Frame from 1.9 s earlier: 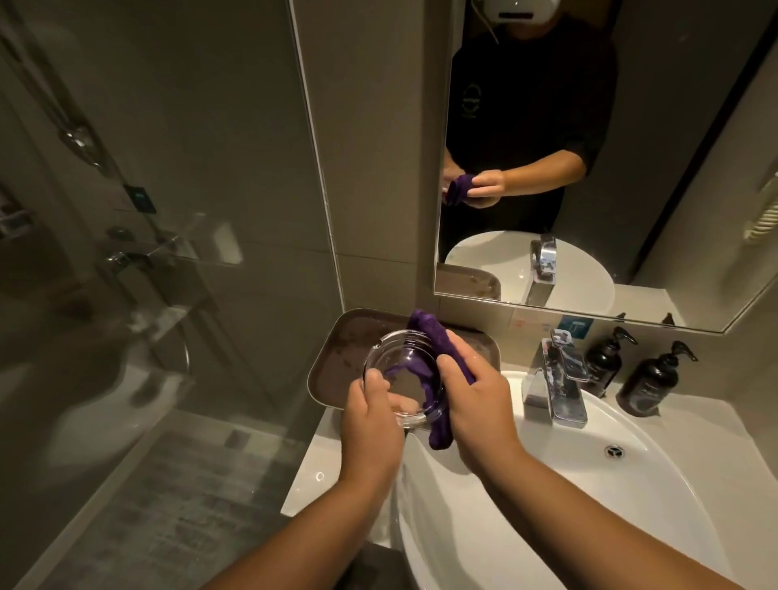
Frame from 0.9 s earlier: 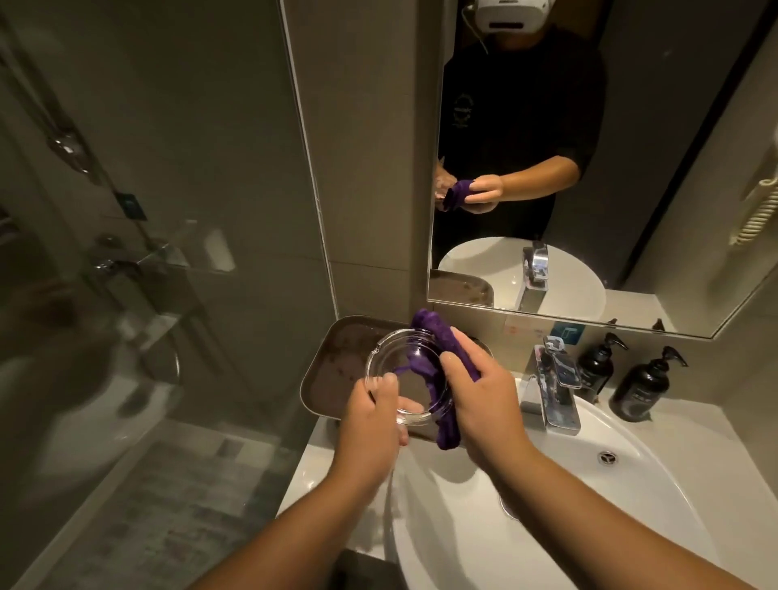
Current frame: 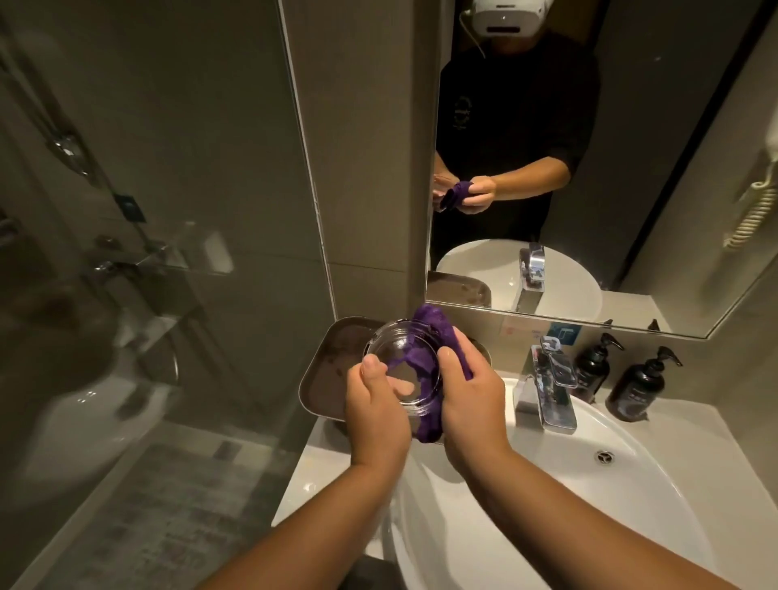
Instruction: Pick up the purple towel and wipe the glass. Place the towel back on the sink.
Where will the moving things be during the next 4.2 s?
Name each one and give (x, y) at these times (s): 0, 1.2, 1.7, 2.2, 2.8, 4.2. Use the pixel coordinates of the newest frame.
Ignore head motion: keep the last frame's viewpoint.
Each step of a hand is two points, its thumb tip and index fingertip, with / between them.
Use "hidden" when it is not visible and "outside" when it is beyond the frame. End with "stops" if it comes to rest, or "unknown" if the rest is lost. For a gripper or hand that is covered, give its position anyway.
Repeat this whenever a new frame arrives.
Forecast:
clear glass ashtray: (405, 366) (396, 407) (340, 466) (327, 483) (326, 486) (323, 505)
purple towel: (435, 365) (435, 413) (385, 479) (368, 497) (365, 501) (424, 506)
left hand: (365, 356)/(389, 362) (355, 384)/(376, 402) (310, 439)/(324, 458) (293, 483)/(292, 490) (292, 483)/(290, 488) (383, 473)/(392, 455)
right hand: (441, 346)/(437, 316) (423, 388)/(414, 370) (369, 454)/(384, 461) (359, 456)/(361, 457) (356, 464)/(360, 466) (415, 471)/(406, 474)

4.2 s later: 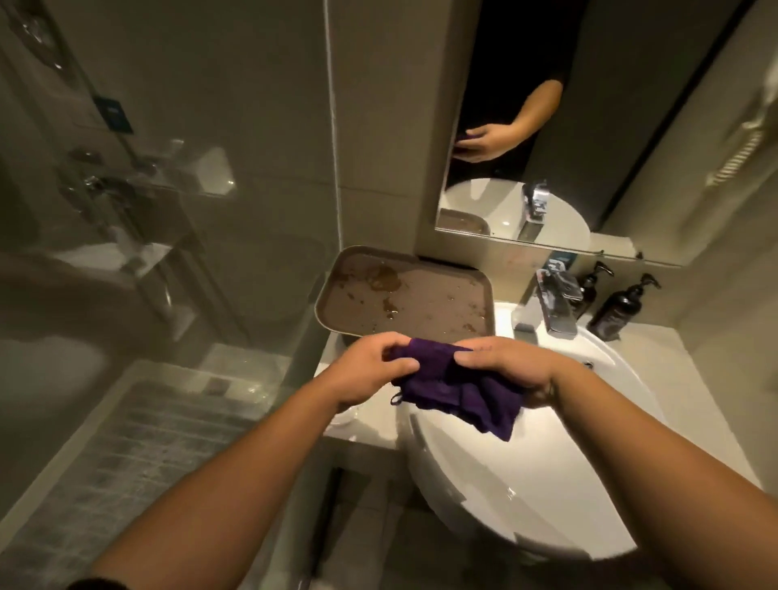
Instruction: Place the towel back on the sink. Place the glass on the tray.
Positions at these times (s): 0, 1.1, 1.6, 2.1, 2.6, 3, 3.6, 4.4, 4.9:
clear glass ashtray: (340, 416) (340, 416) (340, 416) (340, 416) (340, 416) (340, 416) (340, 416) (340, 416) (335, 396)
purple towel: (459, 386) (689, 559) (691, 578) (549, 542) (546, 542) (537, 536) (518, 524) stops
left hand: (416, 366)/(424, 350) (692, 586)/(705, 522) (627, 549)/(649, 556) (522, 496)/(521, 489) (550, 550)/(523, 517) (520, 559)/(524, 518) (517, 534)/(478, 453) (345, 444)/(310, 397) (340, 419)/(307, 373)
right hand: (451, 359)/(436, 368) (769, 559)/(757, 536) (751, 585)/(723, 555) (593, 526)/(592, 521) (569, 549)/(565, 504) (565, 572)/(557, 528) (558, 534)/(557, 462) (368, 432)/(374, 380) (348, 423)/(344, 363)

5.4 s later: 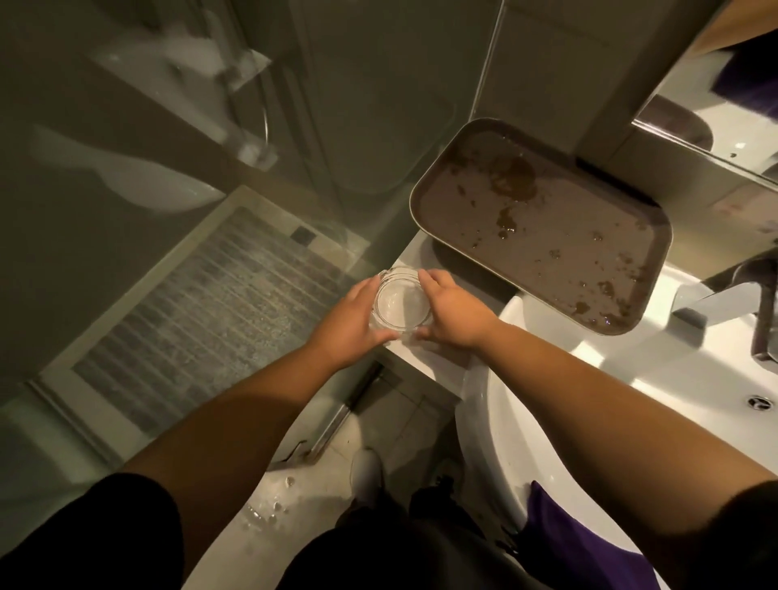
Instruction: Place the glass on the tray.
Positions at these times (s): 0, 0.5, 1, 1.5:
clear glass ashtray: (401, 303) (465, 225) (524, 166) (519, 165)
left hand: (399, 333)/(383, 270) (454, 263)/(439, 187) (512, 194)/(503, 132) (507, 190)/(499, 132)
right hand: (410, 336)/(415, 272) (466, 272)/(487, 191) (520, 203)/(540, 148) (517, 197)/(545, 144)

